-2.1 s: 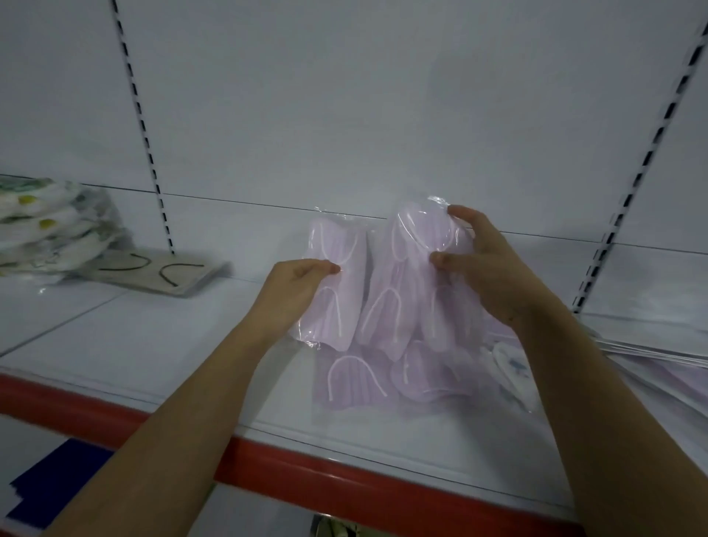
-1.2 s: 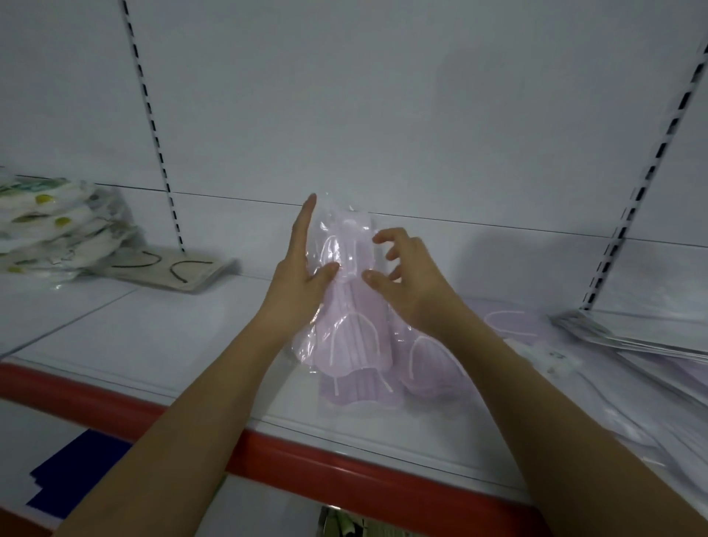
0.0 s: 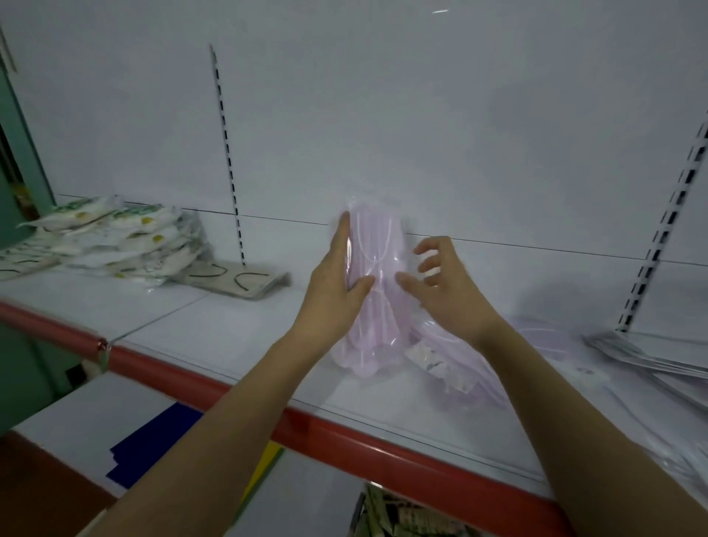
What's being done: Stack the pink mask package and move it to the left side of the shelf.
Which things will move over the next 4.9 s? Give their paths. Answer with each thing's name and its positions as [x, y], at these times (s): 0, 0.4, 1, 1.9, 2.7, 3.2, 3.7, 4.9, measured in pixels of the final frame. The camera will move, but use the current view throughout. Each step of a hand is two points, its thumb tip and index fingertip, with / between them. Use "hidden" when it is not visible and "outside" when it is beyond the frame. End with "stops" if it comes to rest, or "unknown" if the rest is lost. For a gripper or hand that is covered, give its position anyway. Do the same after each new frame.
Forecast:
stack of pink mask packets: [374, 286] [371, 291] [379, 291] [385, 298] [383, 289] [378, 296] [379, 282] [378, 244]
left hand: [369, 274]/[354, 214] [357, 277]/[376, 262] [377, 290]/[378, 275] [369, 268]/[362, 292] [363, 261]/[366, 269] [367, 259]/[378, 264] [383, 256]/[382, 272] [377, 240]/[368, 185]
right hand: [395, 271]/[416, 251] [458, 313]/[455, 315] [416, 269]/[413, 257] [410, 297]/[417, 288] [419, 268]/[426, 274] [418, 247]/[432, 230] [401, 290]/[399, 281] [472, 256]/[468, 261]

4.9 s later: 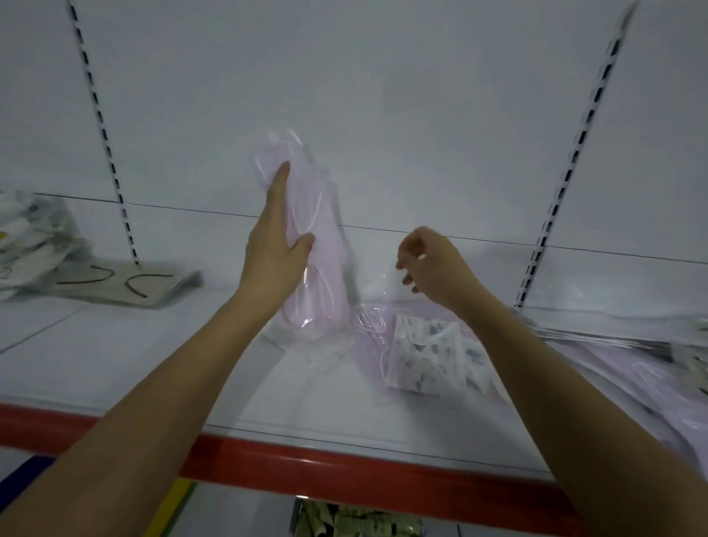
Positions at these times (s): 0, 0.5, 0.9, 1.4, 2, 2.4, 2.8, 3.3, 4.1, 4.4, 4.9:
stack of pink mask packets: [308, 238] [301, 274] [304, 273] [326, 278] [330, 275] [331, 265] [318, 269] [325, 277] [331, 275] [302, 255] [309, 258]
stack of printed mask packets: [431, 354] [431, 354] [451, 346] [443, 382] stops
pink pleated mask packet: hidden hidden hidden hidden [330, 398] [330, 398] [330, 398] [330, 398] [330, 398] [330, 398] [357, 252]
bunch of pink mask packets: [382, 343] [390, 348] [405, 279] [380, 250] [428, 202] [354, 257] [386, 233] [364, 253] hidden hidden hidden
left hand: [306, 234]/[293, 174] [304, 255]/[314, 251] [306, 253]/[316, 251] [308, 247]/[317, 259] [332, 294]/[340, 276] [323, 240]/[318, 276] [312, 243]/[307, 264] [314, 233]/[325, 254] [332, 242]/[308, 266] [285, 240]/[281, 215] [295, 238]/[323, 246]
right hand: [402, 248]/[399, 253] [388, 320]/[429, 320] [420, 255]/[439, 265] [408, 223]/[399, 230] [458, 202]/[450, 219] [375, 237]/[379, 263] [398, 207]/[395, 227] [380, 230]/[379, 249] [350, 252]/[363, 248] [319, 372]/[329, 358] [369, 237]/[378, 240]

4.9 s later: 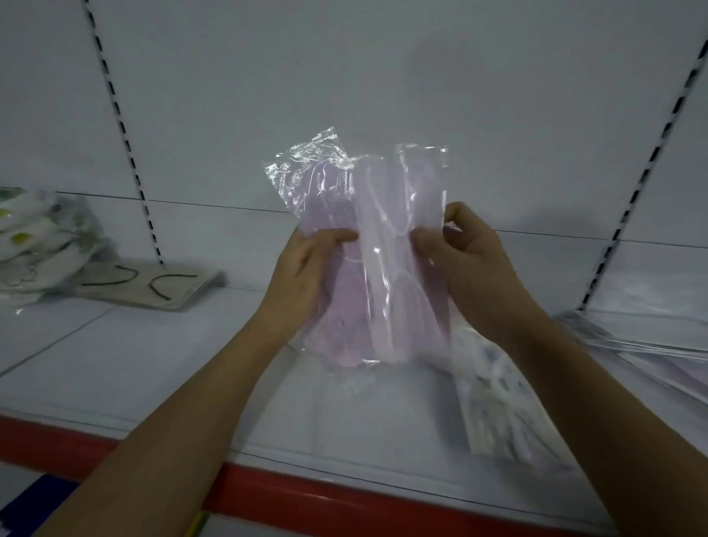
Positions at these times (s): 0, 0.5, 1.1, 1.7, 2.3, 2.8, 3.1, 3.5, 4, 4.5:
stack of pink mask packets: [343, 260] [372, 245] [385, 299] [379, 298] [355, 284] [358, 353] [348, 325] [201, 248] [172, 337] [163, 329]
left hand: [326, 237]/[358, 246] [380, 250]/[298, 154] [407, 271]/[327, 180] [419, 293]/[383, 252] [322, 277]/[286, 223] [301, 386]/[286, 319] [283, 358]/[269, 287] [94, 280]/[109, 245] [36, 347]/[84, 294] [46, 317]/[68, 310]
right hand: [414, 235]/[425, 238] [398, 249]/[412, 216] [407, 283]/[415, 249] [373, 338]/[387, 285] [416, 346]/[419, 330] [418, 401]/[418, 338] [403, 363]/[393, 330] [280, 309]/[269, 313] [155, 340]/[201, 309] [126, 327]/[168, 303]

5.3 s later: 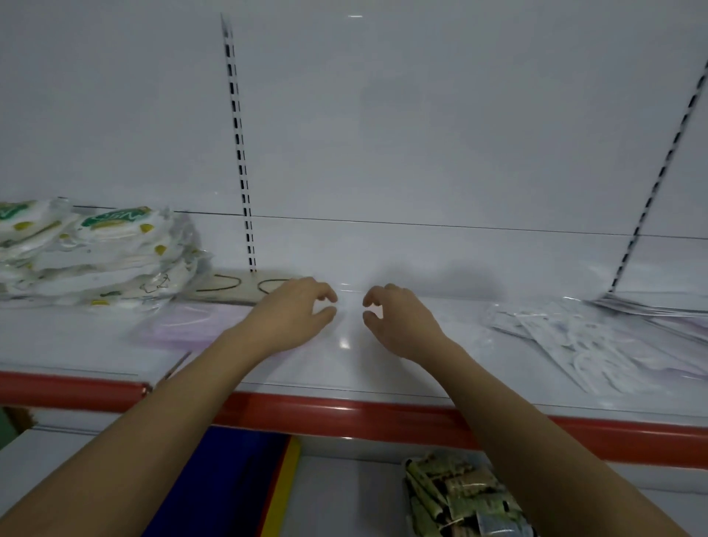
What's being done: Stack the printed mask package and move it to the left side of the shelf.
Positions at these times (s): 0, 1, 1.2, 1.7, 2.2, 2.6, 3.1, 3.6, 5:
stack of pink mask packets: [194, 327] [194, 327] [194, 327] [241, 323] [326, 319] [401, 297] [388, 299] [379, 298] [379, 298]
stack of printed mask packets: [581, 352] [581, 352] [581, 352] [581, 352] [581, 352] [581, 352] [581, 352] [652, 356] [595, 286]
left hand: [334, 306]/[335, 297] [524, 337]/[518, 321] [379, 295]/[391, 292] [167, 312]/[144, 326] [265, 327]/[241, 289] [356, 306]/[364, 292] [381, 280]/[379, 269] [623, 357]/[576, 323] [618, 270]/[601, 256]
right hand: [365, 309]/[365, 303] [567, 329]/[553, 322] [457, 314]/[446, 310] [273, 309]/[295, 315] [343, 330]/[360, 318] [417, 299]/[428, 297] [452, 258]/[459, 254] [669, 335]/[683, 325] [649, 273]/[625, 240]

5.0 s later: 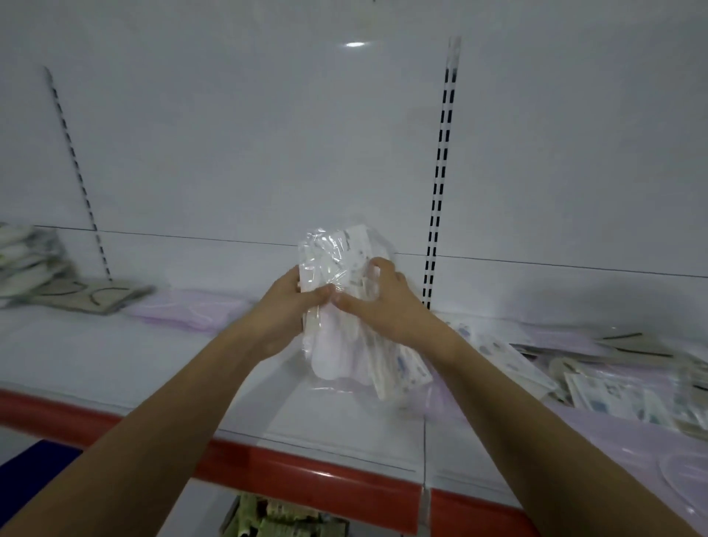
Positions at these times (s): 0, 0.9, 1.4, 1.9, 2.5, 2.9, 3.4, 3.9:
stack of printed mask packets: [348, 304] [311, 287] [306, 281] [301, 277] [317, 300] [291, 283] [300, 314] [276, 299]
pink folded mask packet: hidden hidden [382, 351] [382, 351] [353, 368] [269, 397] stops
white mask packet: [335, 332] [322, 303] [322, 308] hidden hidden hidden hidden hidden
left hand: [334, 288]/[339, 274] [310, 274]/[317, 266] [294, 281]/[300, 274] [272, 270]/[277, 261] [301, 285]/[303, 280] [276, 272]/[284, 270] [288, 304]/[291, 300] [251, 279]/[263, 277]
right hand: [329, 292]/[365, 258] [330, 282]/[357, 256] [420, 259]/[432, 242] [403, 287]/[419, 259] [366, 359]/[393, 348] [345, 338]/[338, 329] [384, 330]/[395, 340] [259, 295]/[250, 297]

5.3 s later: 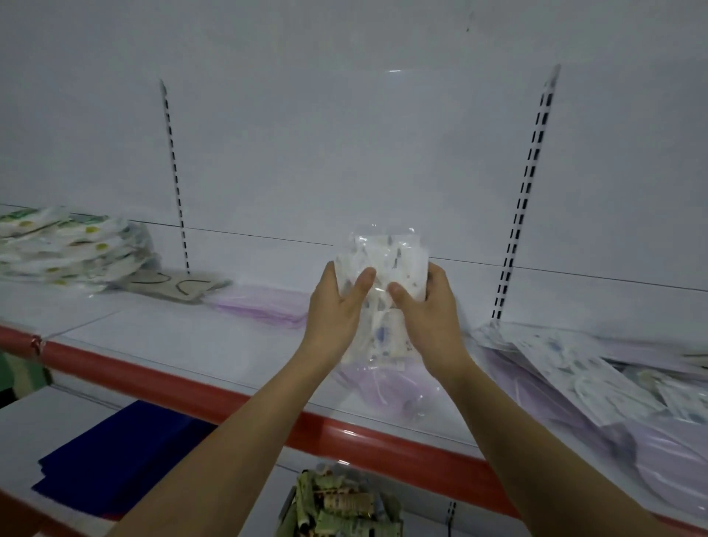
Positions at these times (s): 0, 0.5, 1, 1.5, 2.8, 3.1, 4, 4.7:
stack of printed mask packets: [383, 293] [408, 316] [396, 322] [459, 324] [453, 325] [451, 328] [444, 313] [436, 304]
printed mask packet: hidden hidden hidden hidden hidden hidden [506, 346] [577, 268]
left hand: [374, 265]/[365, 262] [421, 303]/[399, 284] [407, 309]/[375, 269] [463, 292]/[431, 258] [433, 298]/[450, 276] [431, 304]/[451, 301] [432, 299]/[411, 247] [424, 292]/[407, 246]
right hand: [394, 284]/[411, 261] [459, 296]/[451, 301] [473, 328]/[482, 339] [473, 320]/[476, 319] [534, 357]/[527, 343] [572, 307]/[592, 327] [513, 347]/[514, 350] [632, 239]/[615, 229]

